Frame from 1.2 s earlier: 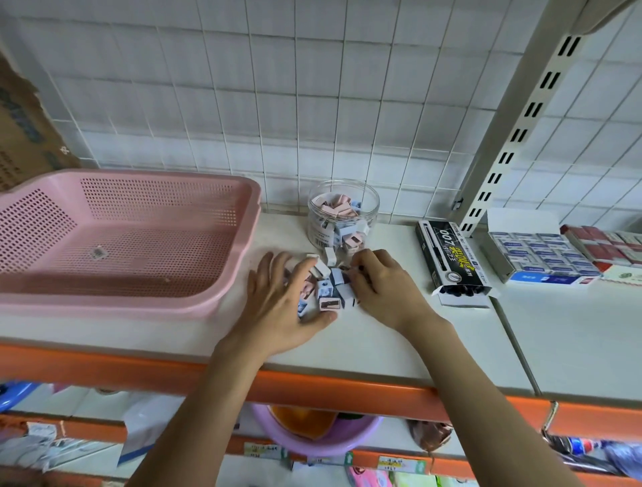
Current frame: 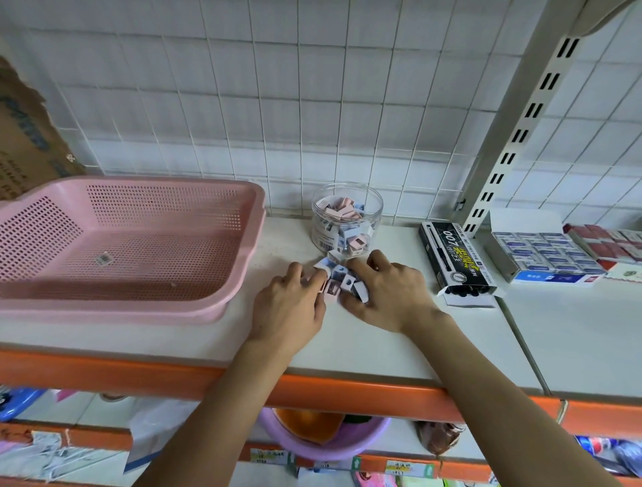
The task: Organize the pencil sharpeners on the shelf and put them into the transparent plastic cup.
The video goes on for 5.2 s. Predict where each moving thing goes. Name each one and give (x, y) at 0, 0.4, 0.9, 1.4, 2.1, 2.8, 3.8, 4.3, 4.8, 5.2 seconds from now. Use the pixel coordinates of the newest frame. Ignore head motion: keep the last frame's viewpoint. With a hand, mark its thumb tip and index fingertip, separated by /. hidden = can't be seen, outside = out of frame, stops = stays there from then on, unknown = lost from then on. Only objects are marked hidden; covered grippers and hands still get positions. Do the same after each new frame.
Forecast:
handful of pastel pencil sharpeners: (313, 281) (309, 266) (335, 236) (357, 211) hidden hidden hidden hidden hidden hidden
handful of blue and white pencil sharpeners: (354, 287) (381, 281) (403, 259) (401, 244) (353, 181) hidden hidden hidden hidden hidden
bunch of blue, white and pink pencil sharpeners: (331, 276) (331, 276) (331, 276) (331, 276) (331, 276) (331, 276) (343, 273) (318, 259) (350, 167) hidden
pink pencil sharpener: hidden hidden (388, 299) (388, 299) (388, 299) (388, 299) (391, 289) (355, 169) hidden hidden
left hand: (316, 298)/(316, 280) (312, 261)/(314, 264) (361, 179)/(355, 186) (365, 178)/(354, 197) (306, 216)/(318, 196) (297, 254)/(295, 237) (355, 268)/(347, 251) (329, 255)/(319, 242) (365, 162)/(348, 151) (364, 189)/(361, 189)
right hand: (340, 294)/(349, 271) (372, 284)/(383, 285) (392, 261)/(403, 265) (388, 243)/(403, 250) (344, 186)/(367, 190) (345, 194)/(341, 174) (376, 284)/(390, 278) (346, 169)/(357, 164) (396, 215)/(393, 206) (401, 245)/(398, 233)

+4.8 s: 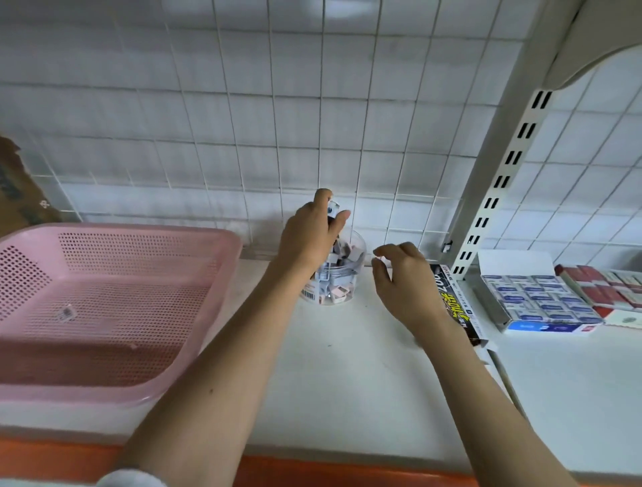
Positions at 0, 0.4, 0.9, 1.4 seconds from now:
left hand: (345, 208)/(328, 195) (346, 234)/(344, 232) (364, 241)/(349, 229) (350, 241)/(342, 241)
right hand: (379, 262)/(376, 251) (385, 294)/(382, 280) (389, 303)/(387, 290) (391, 318)/(389, 303)

